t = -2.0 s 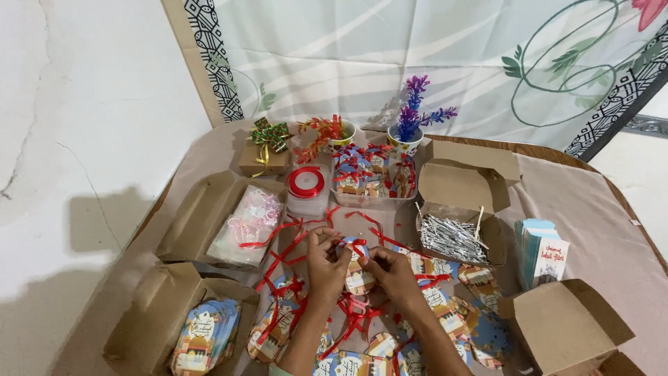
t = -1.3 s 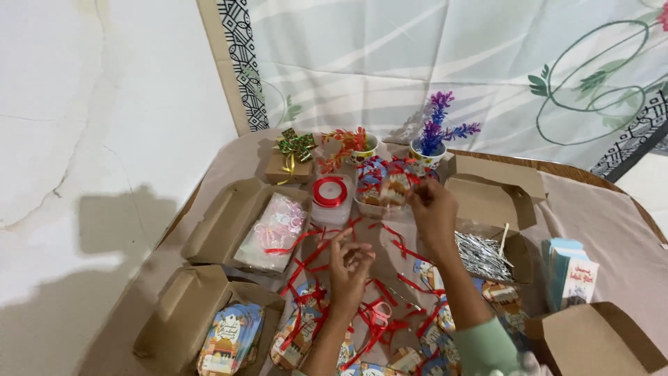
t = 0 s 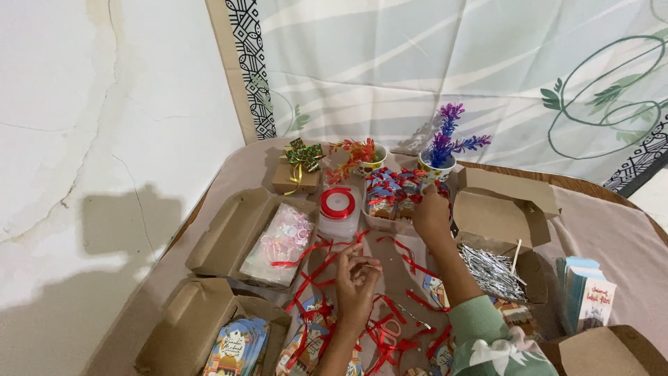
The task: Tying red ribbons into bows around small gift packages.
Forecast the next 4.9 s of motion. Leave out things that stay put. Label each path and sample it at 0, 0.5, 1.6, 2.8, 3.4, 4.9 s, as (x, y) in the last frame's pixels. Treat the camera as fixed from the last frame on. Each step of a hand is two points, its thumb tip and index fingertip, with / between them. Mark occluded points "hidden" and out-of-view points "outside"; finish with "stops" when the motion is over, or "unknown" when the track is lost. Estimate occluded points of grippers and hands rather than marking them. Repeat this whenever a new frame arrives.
red ribbon strip: (410, 260) (410, 260) (398, 279) (403, 272) (405, 277) (388, 289)
left hand: (376, 271)/(362, 245) (377, 270)/(365, 247) (356, 279)/(356, 266) (384, 293)/(392, 281) (342, 271)/(342, 253) (382, 276)/(387, 284)
right hand: (423, 210)/(426, 194) (415, 235)/(413, 226) (422, 271)/(422, 265) (428, 262)/(431, 267) (420, 261)/(425, 264) (402, 268)/(398, 274)

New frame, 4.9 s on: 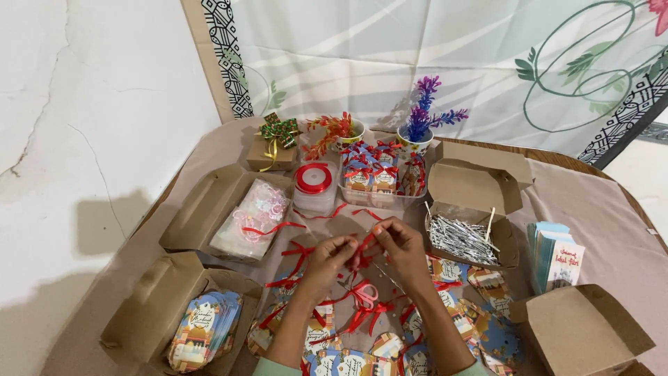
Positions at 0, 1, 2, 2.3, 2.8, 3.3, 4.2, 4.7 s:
left hand: (357, 240)/(362, 248) (322, 227)/(327, 224) (352, 242)/(353, 236) (357, 245)/(356, 239) (360, 252)/(356, 244) (361, 249)/(356, 244) (359, 255)/(357, 246) (363, 256)/(363, 249)
right hand: (376, 230)/(372, 236) (365, 257)/(365, 258) (365, 246)/(364, 242) (365, 247)/(366, 241) (363, 246)/(365, 236) (362, 247)/(361, 243) (359, 251)/(356, 248) (363, 257)/(363, 248)

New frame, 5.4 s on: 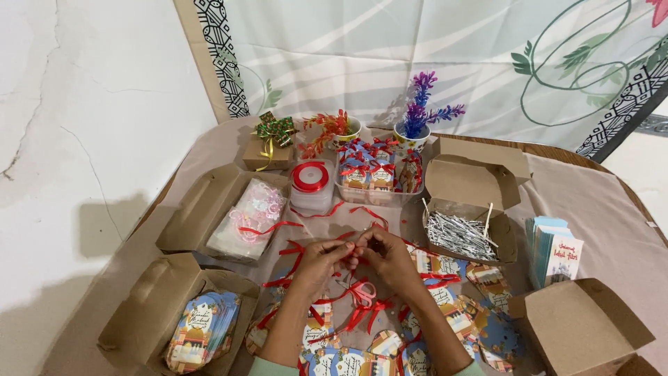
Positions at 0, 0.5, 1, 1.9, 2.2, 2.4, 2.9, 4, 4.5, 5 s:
left hand: (355, 245)/(356, 245) (355, 250)/(353, 244) (359, 254)/(356, 246) (359, 253)/(359, 246) (357, 255)/(358, 246) (358, 256)/(360, 247) (361, 249)/(358, 243) (352, 241)/(349, 236) (364, 255)/(356, 233) (363, 252)/(352, 232)
right hand: (356, 254)/(354, 247) (359, 253)/(355, 252) (359, 257)/(360, 250) (363, 255)/(359, 247) (364, 246)/(364, 239) (362, 250)/(365, 238) (368, 242)/(375, 230) (368, 244)/(372, 235) stops

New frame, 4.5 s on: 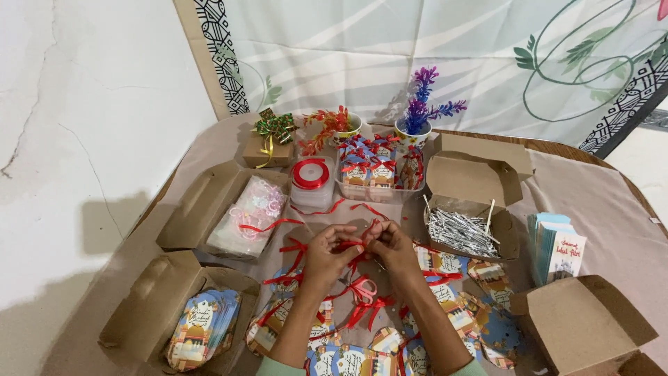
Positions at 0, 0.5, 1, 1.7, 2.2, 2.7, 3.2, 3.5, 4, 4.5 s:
right hand: (367, 244)/(373, 233) (365, 243)/(376, 235) (358, 250)/(361, 241) (363, 242)/(360, 242) (368, 238)/(364, 241) (356, 248)/(356, 245) (360, 244)/(357, 239) (362, 247)/(356, 239) (364, 248)/(361, 235) (360, 246)/(360, 242)

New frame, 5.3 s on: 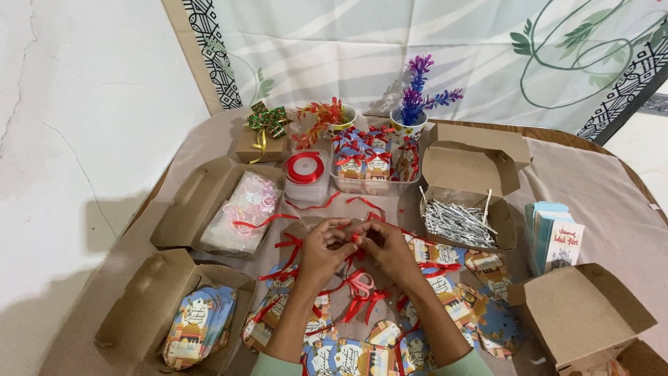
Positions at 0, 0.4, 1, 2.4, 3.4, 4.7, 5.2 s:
left hand: (355, 249)/(349, 222) (357, 247)/(349, 224) (356, 244)/(348, 225) (355, 243)/(352, 228) (356, 243)/(347, 218) (348, 235)/(333, 215) (349, 231)/(332, 212)
right hand: (354, 243)/(353, 237) (356, 243)/(354, 241) (355, 241)/(356, 235) (360, 236)/(356, 236) (358, 234)/(355, 234) (355, 238)/(354, 225) (352, 245)/(354, 220)

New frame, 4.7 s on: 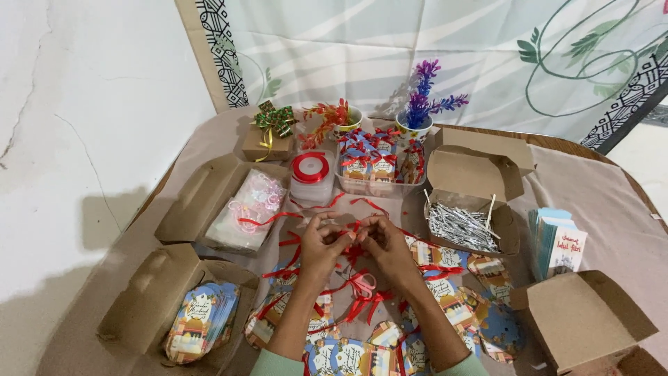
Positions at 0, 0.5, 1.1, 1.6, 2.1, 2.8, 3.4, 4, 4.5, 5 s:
silver twist tie: hidden hidden hidden hidden hidden hidden (465, 214) (466, 199) (451, 195) (362, 224)
left hand: (353, 236)/(338, 215) (355, 231)/(338, 212) (356, 234)/(337, 210) (360, 240)/(343, 216) (364, 239)/(349, 222) (361, 247)/(355, 221) (360, 245)/(353, 218) (360, 243)/(354, 222) (361, 243)/(353, 223) (350, 233)/(339, 218)
right hand: (360, 238)/(359, 226) (357, 245)/(359, 220) (355, 251)/(356, 222) (360, 233)/(360, 236) (366, 232)/(362, 236) (477, 229)/(474, 227) (478, 227)/(474, 224) (482, 214)/(479, 212) (460, 209)/(464, 204) (377, 238)/(373, 229)

